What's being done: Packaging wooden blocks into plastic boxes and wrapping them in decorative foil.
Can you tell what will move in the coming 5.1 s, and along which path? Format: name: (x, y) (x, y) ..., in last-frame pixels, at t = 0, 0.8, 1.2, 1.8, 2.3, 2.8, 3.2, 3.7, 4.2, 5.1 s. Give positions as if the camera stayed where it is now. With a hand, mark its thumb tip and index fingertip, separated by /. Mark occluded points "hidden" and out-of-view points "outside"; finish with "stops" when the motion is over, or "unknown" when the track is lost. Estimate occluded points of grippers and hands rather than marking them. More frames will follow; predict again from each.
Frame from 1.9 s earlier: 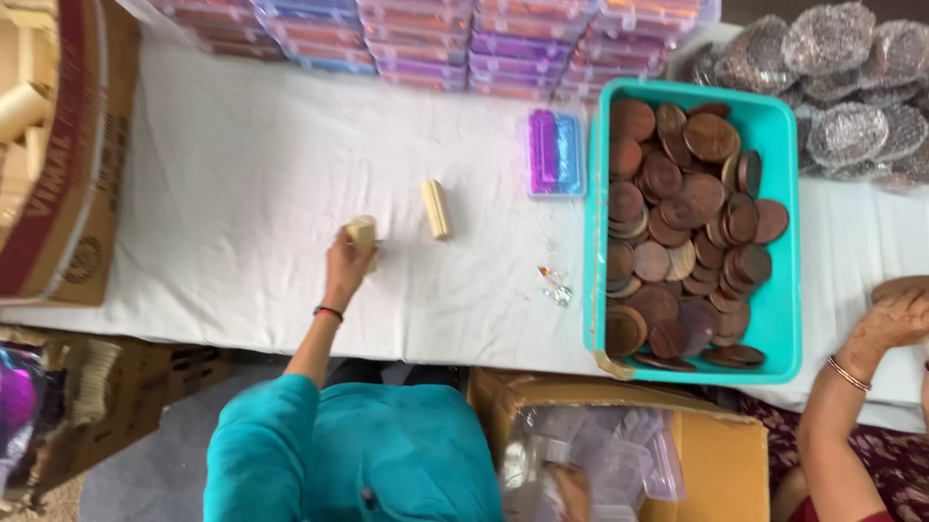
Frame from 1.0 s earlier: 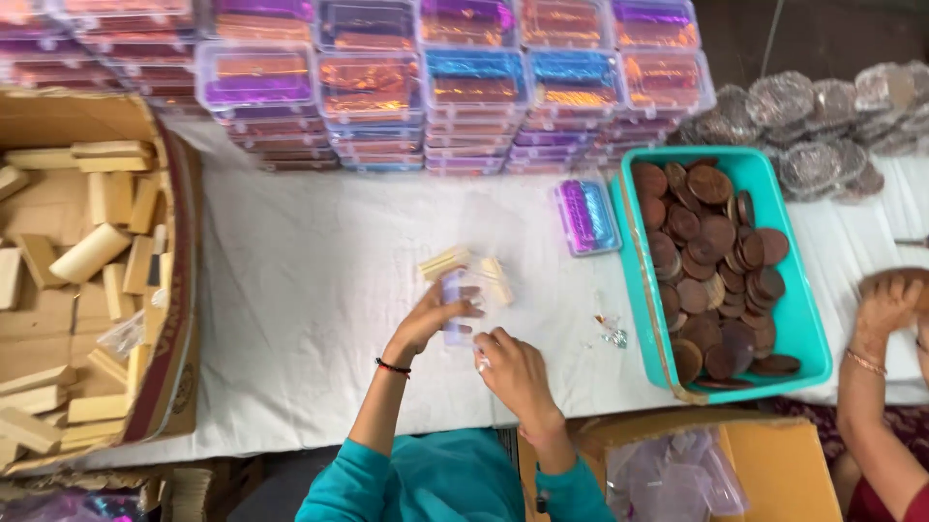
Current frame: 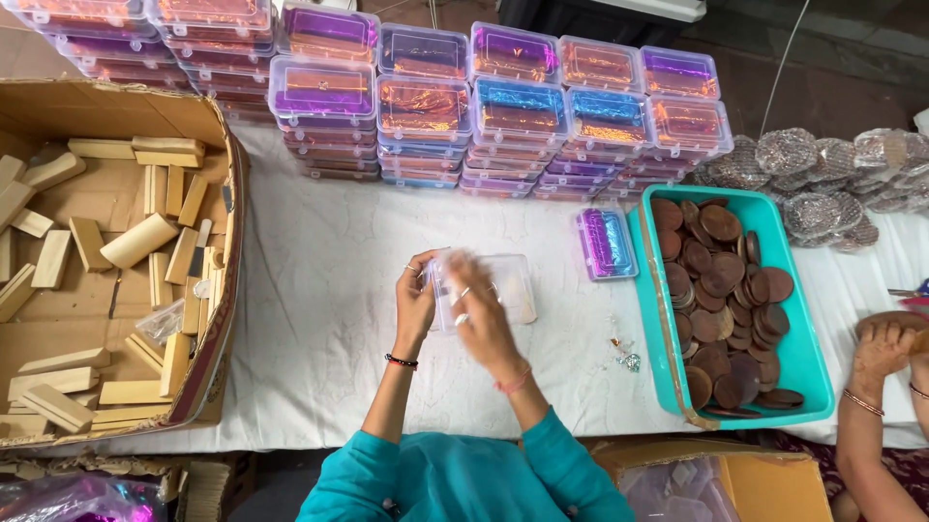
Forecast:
clear hinged plastic box: (482, 291) (459, 293) (467, 297) (459, 273) (470, 284) (493, 306) (488, 309) (457, 276) (461, 298) (480, 295)
small whitish wiping cloth: (457, 271) (489, 266) (463, 272) (476, 285) (463, 280) (452, 276) (459, 276) (424, 302) (532, 289) (469, 257)
left hand: (441, 271)/(439, 252) (441, 270)/(439, 250) (444, 272)/(432, 240) (417, 259)/(412, 245) (433, 274)/(433, 249) (459, 283)/(414, 224) (462, 288)/(421, 226) (420, 262)/(381, 227) (441, 274)/(441, 263) (450, 264)/(470, 271)
right hand: (461, 302)/(450, 266) (494, 285)/(483, 268) (485, 287)/(474, 274) (474, 317)/(465, 301) (465, 318)/(454, 295) (465, 289)/(455, 266) (469, 290)/(457, 271) (432, 339)/(420, 316) (539, 281)/(542, 265) (480, 291)/(467, 249)

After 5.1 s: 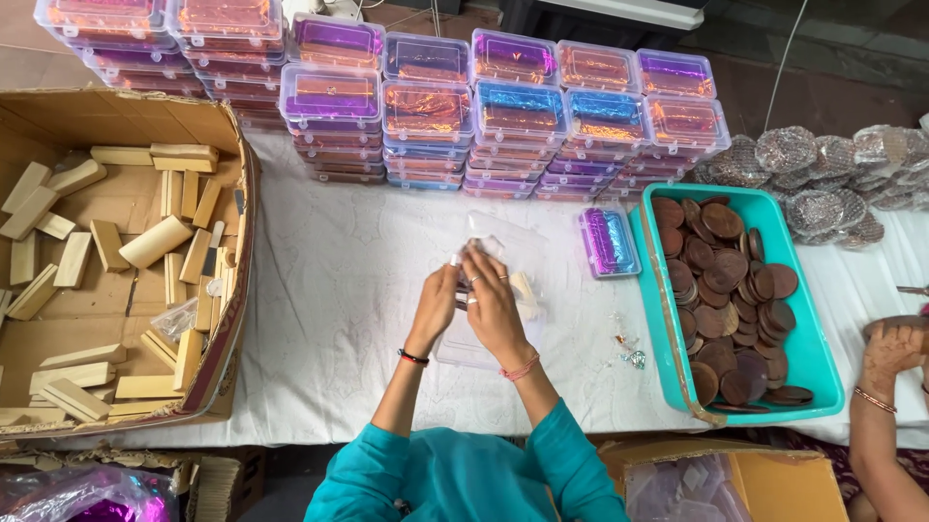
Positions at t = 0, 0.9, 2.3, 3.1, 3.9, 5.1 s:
clear hinged plastic box: (482, 294) (473, 302) (448, 271) (450, 264) (450, 265) (447, 256)
small whitish wiping cloth: (470, 257) (511, 259) (441, 310) (459, 289) (468, 296) (486, 272)
left hand: (452, 263)/(472, 271) (451, 266)/(470, 265) (414, 255)/(432, 251) (396, 246)/(421, 245) (406, 250)/(423, 242) (398, 249)/(420, 247)
right hand: (481, 290)/(468, 248) (510, 264)/(501, 245) (459, 320)/(456, 295) (466, 311)/(456, 293) (480, 297)/(473, 284) (485, 278)/(477, 265)

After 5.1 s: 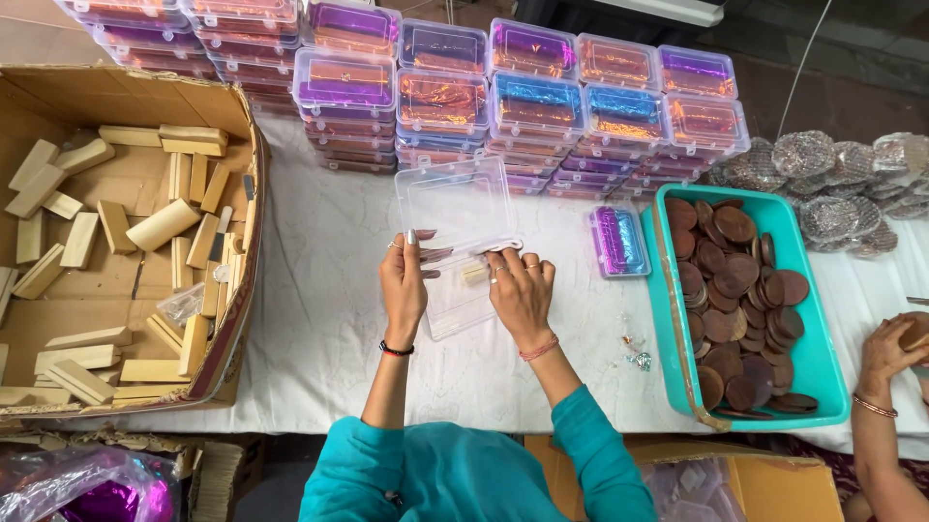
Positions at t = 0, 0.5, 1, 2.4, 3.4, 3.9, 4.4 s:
clear hinged plastic box: (460, 246) (471, 259) (444, 244) (478, 274) (474, 262) (476, 260) (453, 246)
small whitish wiping cloth: (498, 264) (490, 265) (491, 278) (557, 268) (521, 248) (537, 260) (479, 286)
left hand: (410, 236)/(433, 236) (432, 244)/(446, 243) (391, 234)/(415, 234) (435, 264)/(465, 257) (441, 249)/(470, 236) (434, 244)/(469, 234) (396, 245)/(428, 229)
right hand: (496, 271)/(489, 256) (490, 275)/(492, 262) (493, 288)/(493, 276) (547, 268)/(548, 265) (503, 278)/(499, 243) (526, 277)/(523, 244) (476, 314)/(463, 282)

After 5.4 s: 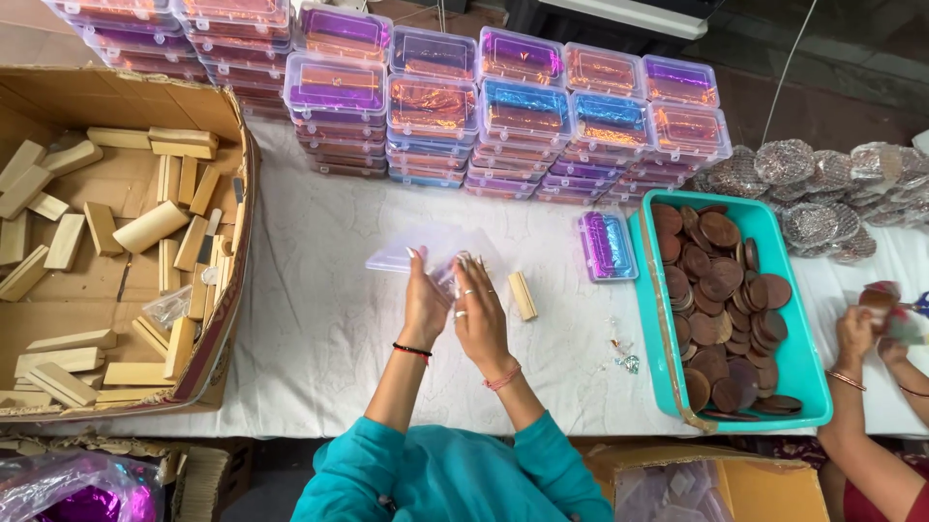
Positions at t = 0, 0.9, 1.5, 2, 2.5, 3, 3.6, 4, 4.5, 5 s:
clear hinged plastic box: (436, 261) (475, 272) (472, 270) (484, 283) (448, 272) (380, 259) (386, 245) stops
small whitish wiping cloth: (451, 276) (478, 285) (492, 283) (470, 280) (431, 281) (494, 363) (496, 379) (495, 370) (494, 374) (360, 354)
left hand: (408, 254)/(429, 246) (436, 248)/(467, 240) (425, 239)/(470, 240) (453, 258)/(477, 287) (405, 248)/(437, 250) (416, 257)/(389, 235) (439, 268)/(410, 241) (398, 366)/(370, 342) (331, 479)/(308, 464) outside
right hand: (466, 304)/(455, 265) (469, 300)/(469, 262) (497, 282)/(492, 265) (479, 265)/(480, 229) (446, 293)/(432, 258) (504, 357)/(498, 347) (498, 369)/(493, 365) (497, 360)/(492, 356) (492, 358)/(487, 352) (365, 336)/(357, 328)

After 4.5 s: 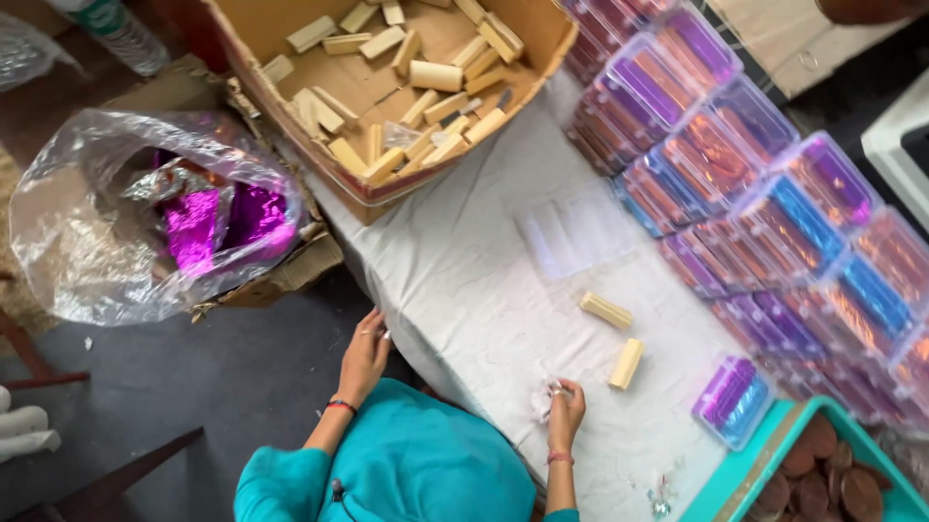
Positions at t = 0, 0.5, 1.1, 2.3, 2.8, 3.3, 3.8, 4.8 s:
pale wooden block: (626, 364) (626, 364) (626, 364) (626, 364) (626, 364) (615, 352) (581, 328) (546, 335)
small whitish wiping cloth: (546, 399) (472, 284) (477, 233) hidden (433, 204) stops
magenta and silver foil sheet: (193, 229) (193, 229) (220, 238) (524, 342) (530, 355) (526, 354) (523, 351) (524, 360)
left hand: (389, 341)/(387, 316) (231, 286)/(221, 266) (203, 250)/(198, 252) (502, 377)/(505, 366) (512, 339)/(517, 314) (526, 377)/(550, 343) (530, 379)/(546, 337) (531, 334)/(548, 321)
right hand: (556, 386)/(555, 379) (489, 276)/(488, 266) (474, 227)/(472, 216) (521, 358)/(518, 349) (552, 358)/(557, 357) (609, 363)/(625, 358) (574, 344)/(591, 328) (562, 333)/(570, 326)

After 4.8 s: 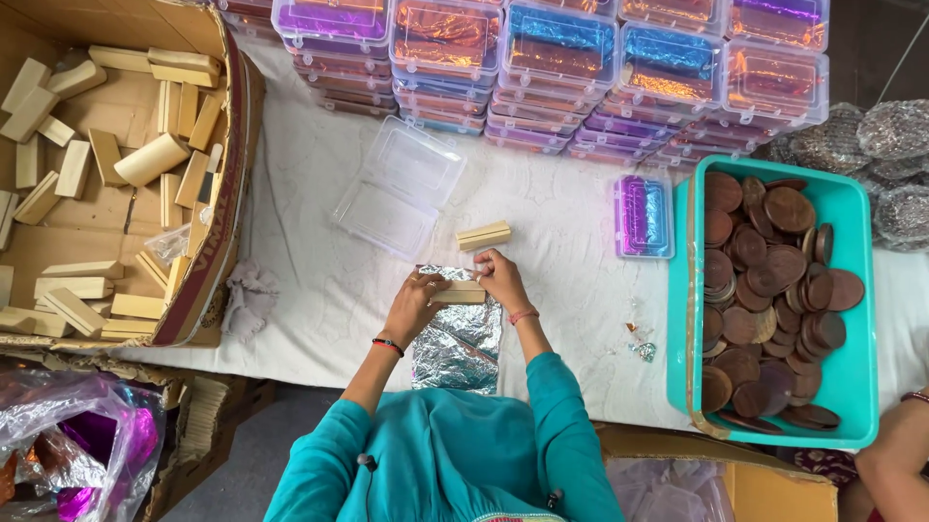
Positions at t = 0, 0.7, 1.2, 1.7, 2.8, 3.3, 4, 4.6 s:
magenta and silver foil sheet: (459, 328) (457, 329) (455, 332) (456, 328) (454, 325) (449, 321) (456, 305) (468, 283)
left hand: (444, 305)/(449, 284) (440, 307)/(444, 289) (441, 308)/(445, 280) (442, 303)/(443, 285) (407, 338)/(428, 319) (411, 320)/(416, 282) (440, 301)/(451, 277) (445, 285)/(443, 277)
right hand: (474, 275)/(476, 264) (460, 307)/(459, 283) (460, 307)/(458, 293) (465, 304)/(460, 285) (468, 299)/(461, 283) (467, 299)/(462, 284) (472, 301)/(463, 284) (476, 300)/(473, 289)

